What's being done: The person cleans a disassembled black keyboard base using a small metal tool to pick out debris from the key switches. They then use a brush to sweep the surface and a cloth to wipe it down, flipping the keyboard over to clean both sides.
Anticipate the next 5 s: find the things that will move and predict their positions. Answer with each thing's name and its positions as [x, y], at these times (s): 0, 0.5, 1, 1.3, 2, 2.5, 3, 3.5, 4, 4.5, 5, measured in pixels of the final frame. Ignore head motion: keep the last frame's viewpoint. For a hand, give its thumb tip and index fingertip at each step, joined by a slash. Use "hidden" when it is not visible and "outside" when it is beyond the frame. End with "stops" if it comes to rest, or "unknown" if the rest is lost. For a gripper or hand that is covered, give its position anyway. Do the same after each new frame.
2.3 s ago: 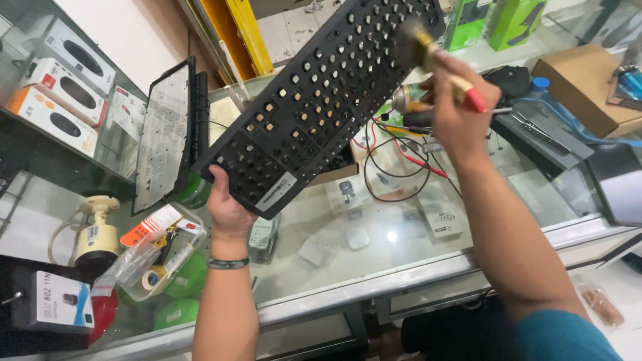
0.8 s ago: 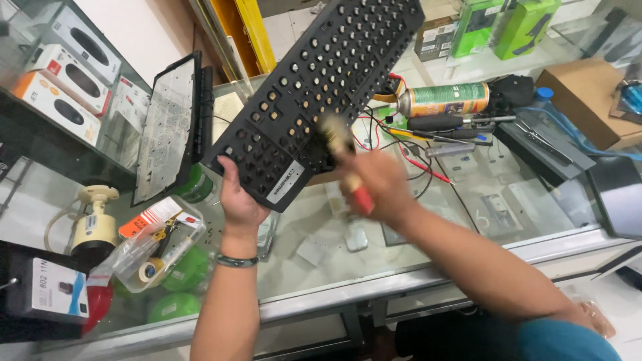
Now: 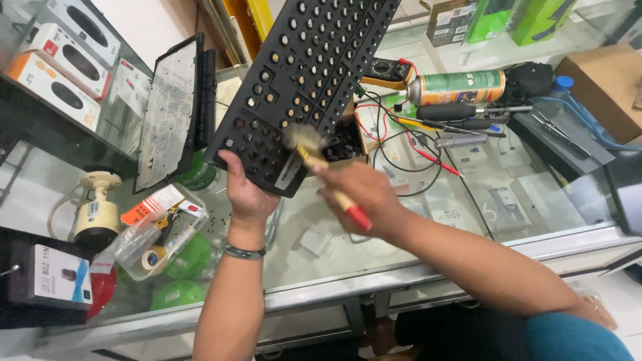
black keyboard frame: [306, 70] [336, 87] [349, 99] [344, 107] [307, 73] [278, 69] [254, 59] [261, 54] [289, 58] [354, 82] [314, 148]
red-tipped wooden paintbrush: [323, 175] [438, 80] [343, 173] [495, 63] [416, 109] [476, 135] [479, 140] [481, 146] stops
contact cleaner spray can: [456, 87] [456, 87] [456, 87] [456, 87] [456, 87] [456, 87] [465, 90] [441, 54] [533, 71] [457, 210] [516, 223]
left hand: [221, 151]/[251, 118] [224, 146]/[261, 120] [215, 154]/[250, 129] [207, 155]/[244, 126] [171, 164]/[213, 107] [174, 152]/[191, 113] [182, 156]/[198, 121] [201, 160]/[212, 122] [226, 170]/[233, 130] [286, 203]/[293, 148] [284, 185]/[303, 166]
right hand: [321, 195]/[311, 175] [433, 79]/[426, 74] [349, 184]/[334, 167] [490, 65]/[481, 55] [408, 119]/[404, 109] [455, 115]/[482, 112] [410, 111]/[406, 63] [469, 39]/outside [591, 40]/[549, 5] [435, 136]/[396, 88] [428, 189]/[370, 139]

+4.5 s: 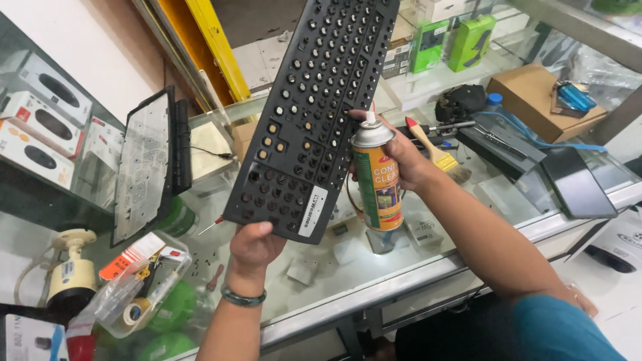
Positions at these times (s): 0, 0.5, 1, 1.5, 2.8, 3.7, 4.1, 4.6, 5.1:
black keyboard frame: [316, 112] [288, 174] [257, 133] [298, 155] [314, 167] [289, 157] [297, 152] [302, 151] [306, 147]
contact cleaner spray can: [377, 178] [399, 199] [392, 155] [345, 78] [301, 70] [379, 77] [390, 91] stops
dark patterned cloth: [461, 103] [461, 103] [461, 103] [461, 103] [461, 103] [461, 103] [461, 103] [455, 110] [360, 121]
left hand: [268, 228]/[268, 175] [264, 211]/[279, 192] [253, 190]/[258, 170] [254, 189]/[286, 169] [260, 193]/[299, 172] [244, 183]/[274, 161] [259, 184]/[278, 161] [270, 192]/[280, 169] [281, 199]/[288, 173]
right hand: [391, 150]/[354, 113] [392, 195]/[337, 159] [366, 162]/[366, 111] [354, 95]/[340, 42] [335, 81]/[320, 30] [365, 34]/[385, 16] [371, 89]/[393, 44] [449, 105]/[462, 98] [366, 129]/[361, 128]

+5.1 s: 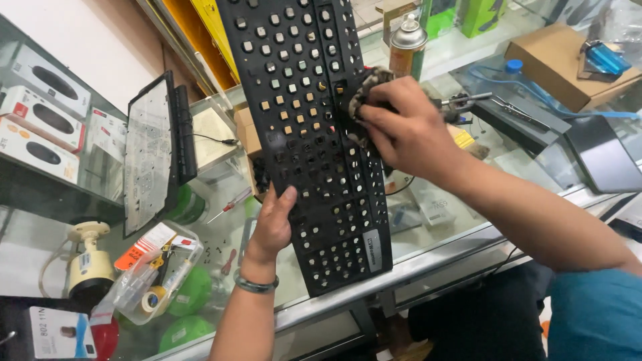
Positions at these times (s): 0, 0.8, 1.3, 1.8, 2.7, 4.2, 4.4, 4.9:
black keyboard frame: [311, 130] [319, 132] [303, 121] [304, 123] [298, 119] [313, 134] [327, 138] [329, 149]
dark patterned cloth: [367, 100] [359, 113] [390, 213] [357, 158] [369, 188] [385, 131] [393, 135] [408, 117]
left hand: [287, 187]/[294, 159] [292, 193]/[303, 174] [278, 183]/[291, 165] [281, 186]/[291, 165] [280, 183]/[286, 159] [300, 189]/[308, 169] [311, 191]/[323, 177] [307, 187]/[317, 168]
right hand: [374, 108]/[369, 107] [368, 120]/[353, 114] [373, 237]/[358, 235] [369, 158]/[358, 145] [361, 195]/[350, 185] [361, 124]/[375, 99] [377, 107]/[385, 105] [413, 80]/[404, 84]

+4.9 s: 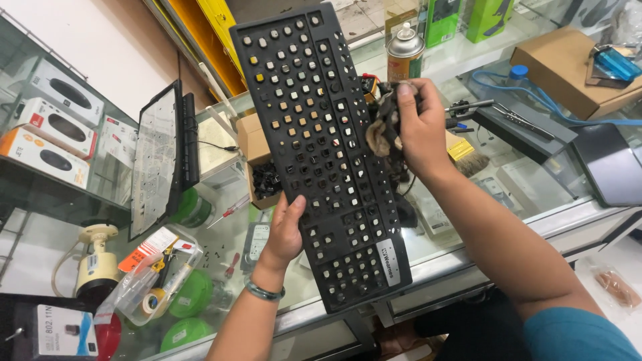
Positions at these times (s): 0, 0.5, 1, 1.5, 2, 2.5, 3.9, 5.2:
black keyboard frame: [321, 158] [324, 161] [323, 162] [329, 170] [299, 149] [287, 146] [262, 139] [270, 140]
dark patterned cloth: [387, 130] [365, 135] [393, 134] [378, 129] [355, 138] [370, 124] [335, 151] [337, 152]
left hand: [297, 196]/[309, 177] [302, 194]/[312, 177] [301, 194]/[312, 179] [307, 196]/[320, 181] [270, 188]/[282, 162] [268, 186]/[283, 163] [283, 191]/[300, 177] [287, 197]/[291, 171]
right hand: [402, 91]/[394, 95] [358, 122]/[364, 120] [397, 90]/[392, 104] [371, 116]/[370, 131] [352, 131]/[346, 134] [369, 120]/[360, 125] [333, 169]/[322, 161] [335, 174]/[318, 172]

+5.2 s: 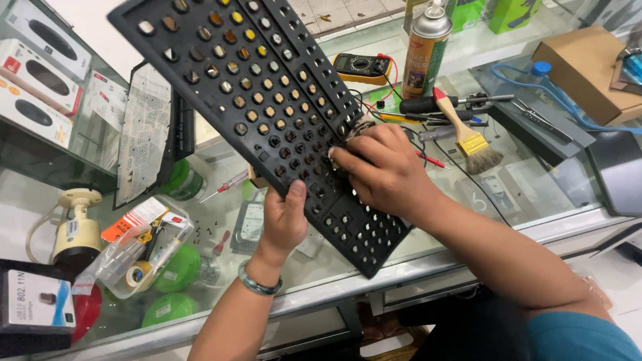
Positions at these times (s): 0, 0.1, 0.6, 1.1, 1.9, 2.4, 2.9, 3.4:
black keyboard frame: [281, 115] [271, 112] [286, 113] [284, 112] [277, 108] [232, 113] [215, 111] [215, 103]
dark patterned cloth: [357, 135] [357, 131] [366, 126] [416, 104] [383, 124] [433, 87] [391, 145] [383, 151]
left hand: [294, 180]/[301, 151] [295, 178]/[300, 148] [302, 184]/[308, 168] [293, 179]/[295, 169] [279, 176]/[286, 147] [283, 173]/[289, 142] [268, 171]/[276, 142] [275, 172]/[283, 141]
right hand: [353, 159]/[334, 155] [351, 158]/[334, 151] [364, 151]/[347, 147] [440, 79]/[441, 71] [389, 114]/[382, 101] [459, 80]/[463, 50] [382, 145]/[373, 97] [368, 157]/[366, 122]

